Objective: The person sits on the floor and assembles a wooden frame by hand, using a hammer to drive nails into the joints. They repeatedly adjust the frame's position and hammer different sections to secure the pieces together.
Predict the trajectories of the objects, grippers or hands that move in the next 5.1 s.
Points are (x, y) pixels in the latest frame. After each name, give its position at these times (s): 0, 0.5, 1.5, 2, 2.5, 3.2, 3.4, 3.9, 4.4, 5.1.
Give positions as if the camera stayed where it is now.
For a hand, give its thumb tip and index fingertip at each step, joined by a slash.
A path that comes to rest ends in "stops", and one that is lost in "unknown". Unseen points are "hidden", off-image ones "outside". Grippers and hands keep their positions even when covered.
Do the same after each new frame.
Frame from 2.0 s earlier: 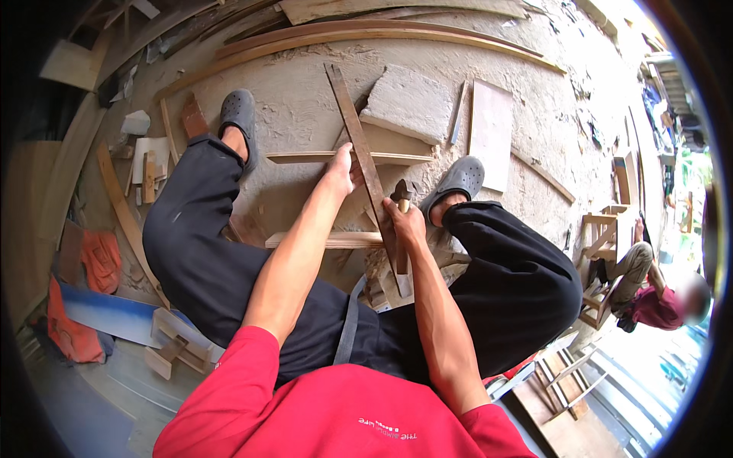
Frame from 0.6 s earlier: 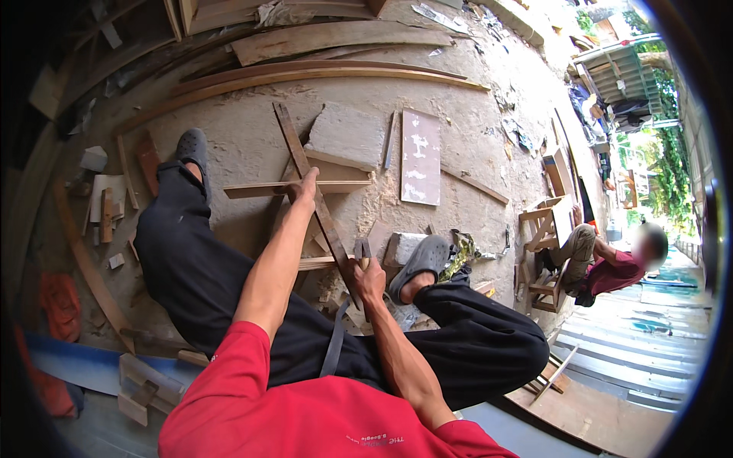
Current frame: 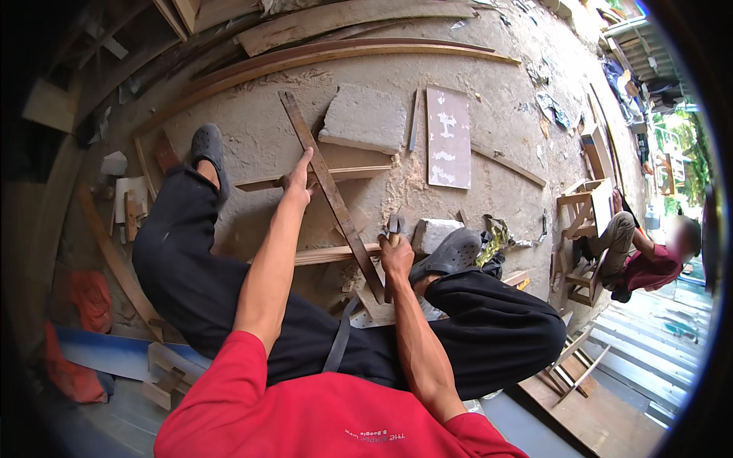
wooden frame with two shelves: (325, 204) (322, 208) (318, 214) (312, 218) (297, 206) (352, 194) (349, 179) (377, 160) (385, 171) (383, 182)
claw hammer: (394, 237) (409, 226) (400, 236) hidden hidden (401, 252) stops
left hand: (316, 149)/(310, 161) (318, 159)/(319, 172) (308, 158)/(314, 175) (280, 161)/(297, 179) (210, 162)/(259, 165) (262, 115)/(307, 141) (292, 96)/(333, 120) (343, 110)/(353, 129) (292, 167)/(294, 173) (315, 223)/(306, 220)
right hand: (383, 235)/(394, 241) (398, 235)/(409, 234) (391, 239)/(400, 239) (365, 189)/(386, 169) (352, 167)/(383, 136) (373, 170)/(386, 152) (378, 177)/(380, 174) (426, 188)/(427, 194) (414, 201)/(419, 208) (438, 217)/(436, 226)

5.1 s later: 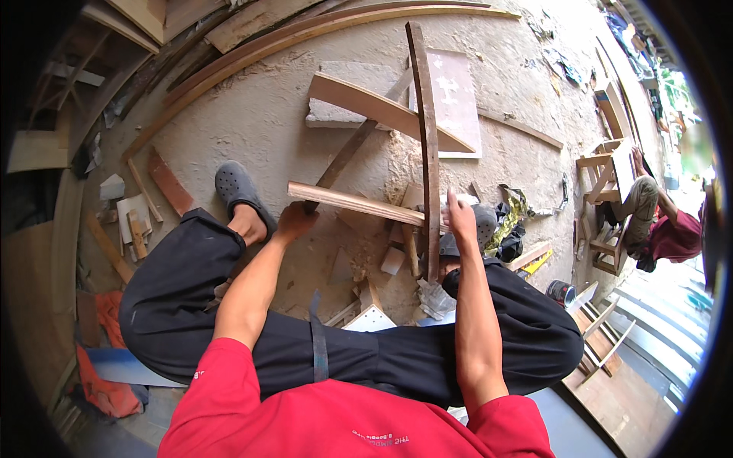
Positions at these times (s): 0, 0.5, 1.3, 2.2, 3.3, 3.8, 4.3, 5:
wooden frame with two shelves: (384, 160) (372, 159) (386, 146) (408, 122) (419, 116) (422, 140) (434, 139) (432, 140)
claw hammer: (409, 240) (404, 233) (442, 226) (455, 215) (496, 190) (488, 216) (511, 221) (398, 163)
left hand: (316, 214)/(307, 211) (296, 203)/(286, 208) (329, 219)/(322, 218) (437, 201)/(429, 214) (348, 103)/(357, 98) (352, 133)/(360, 120) (366, 129)/(374, 110) (373, 119)/(368, 96)
right hand: (447, 194)/(445, 203) (413, 248)/(411, 249) (447, 244)/(456, 240) (434, 220)/(437, 223) (478, 206)/(485, 209) (478, 224)/(481, 218) (495, 225)/(500, 234) (386, 166)/(386, 175)

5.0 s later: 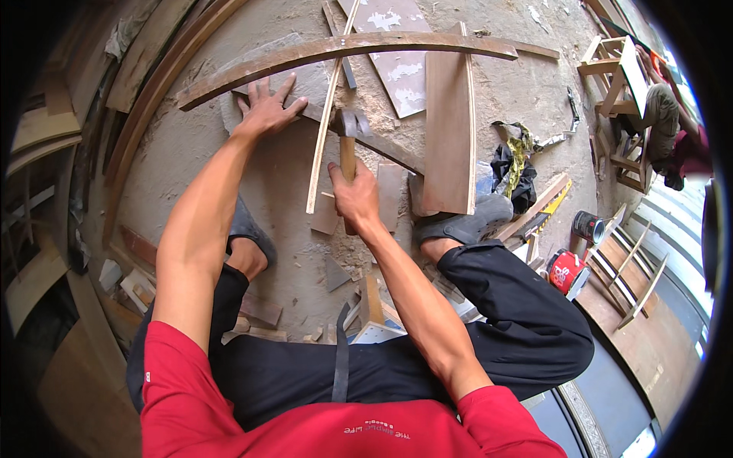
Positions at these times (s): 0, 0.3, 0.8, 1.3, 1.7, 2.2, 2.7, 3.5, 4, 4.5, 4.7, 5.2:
wooden frame with two shelves: (389, 97) (390, 99) (390, 96) (389, 93) (389, 91) (389, 84) (388, 82) (386, 78) (380, 80) (391, 100) (390, 101) (296, 204)
claw hammer: (347, 155) (348, 153) (359, 144) (348, 150) (353, 144) (361, 136) (359, 141) (378, 183) (365, 217) (377, 222) (384, 237) (384, 237)
right hand: (334, 165)/(339, 171) (339, 162)/(343, 167) (344, 160)/(347, 166) (341, 161)/(347, 166) (346, 160)/(350, 164) (347, 153)/(353, 157) (347, 155)/(353, 159) (370, 195)/(376, 194) (372, 236)/(379, 227) (384, 223)/(396, 216) (426, 184)/(409, 184) (507, 236)/(454, 174)

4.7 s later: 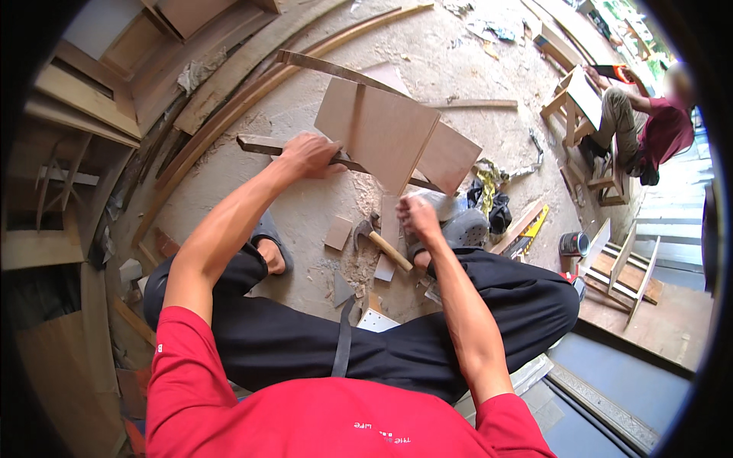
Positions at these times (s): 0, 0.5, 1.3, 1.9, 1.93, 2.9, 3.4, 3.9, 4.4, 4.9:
wooden frame with two shelves: (381, 132) (330, 140) (306, 172) (333, 136) (333, 134) (355, 146) (307, 200) (288, 212) (296, 236) (294, 236)
left hand: (343, 168)/(329, 153) (332, 176)/(302, 161) (261, 213)/(243, 195) (247, 169)/(216, 141) (238, 160)/(198, 139) (241, 161)/(252, 173) (212, 124)/(220, 128) (257, 185)/(248, 181) (311, 221)/(307, 222) (306, 211)/(311, 215)
right hand: (411, 196)/(401, 202) (409, 119)/(393, 117) (343, 200)/(358, 185) (363, 183)/(363, 175) (364, 182)/(363, 175) (388, 184)/(391, 166) (356, 183)/(358, 156) (316, 192)/(325, 176) (313, 237)/(317, 220) (400, 251)/(412, 249)

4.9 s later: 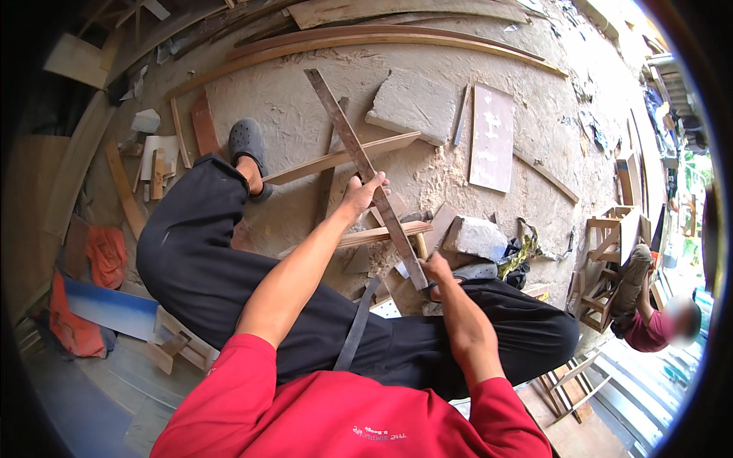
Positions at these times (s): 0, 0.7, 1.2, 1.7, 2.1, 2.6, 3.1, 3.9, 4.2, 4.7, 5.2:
wooden frame with two shelves: (357, 189) (374, 190) (367, 195) (382, 197) (378, 197) (374, 195) (367, 195) stops
claw hammer: (421, 246) (486, 225) (495, 222) (489, 217) (498, 221) (497, 235) (489, 260) (433, 279) (433, 267) (427, 268) (432, 243)
left hand: (387, 175)/(384, 180) (401, 179)/(393, 187) (408, 239)/(396, 222) (401, 244)/(400, 217) (402, 260)/(401, 231) (388, 194)/(358, 181) (397, 179)/(395, 191) (399, 182)/(395, 193) (398, 182)/(395, 193) (397, 181)/(396, 193) (398, 177)/(392, 187)
right hand: (424, 257)/(432, 260) (492, 242)/(488, 225) (513, 213)/(508, 214) (482, 219)/(489, 215) (491, 216)/(494, 217) (505, 237)/(497, 242) (492, 258)/(485, 262) (416, 290)/(422, 292) (417, 285)/(421, 288) (411, 285)/(415, 293) (422, 268)/(426, 262)

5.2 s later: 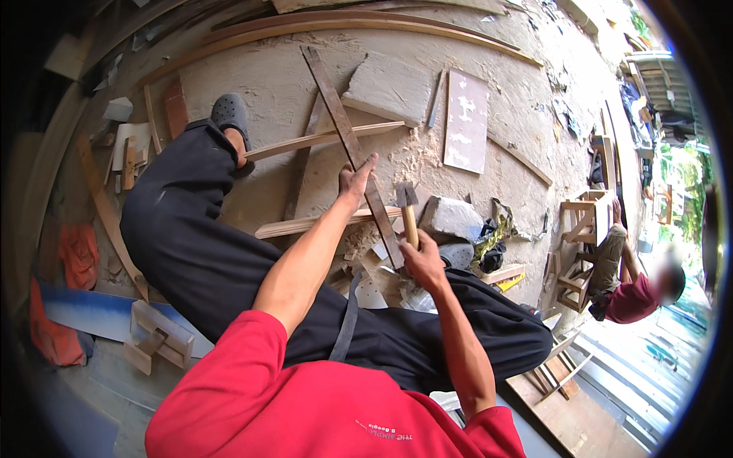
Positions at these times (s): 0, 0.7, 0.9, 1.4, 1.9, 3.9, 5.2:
claw hammer: (409, 220) (395, 163) (383, 150) (371, 131) (361, 120) (372, 147) (467, 201)
left hand: (372, 155)/(365, 167) (348, 86)/(324, 89) (351, 83)/(350, 96) (354, 85)/(354, 103) (352, 85)/(350, 100) (353, 94)/(352, 109) (339, 88)/(331, 97)
right hand: (401, 244)/(404, 239) (400, 157)/(416, 160) (387, 138)/(398, 140) (354, 97)/(363, 102) (351, 68)/(365, 79) (376, 143)/(378, 143) (527, 201)/(523, 213)

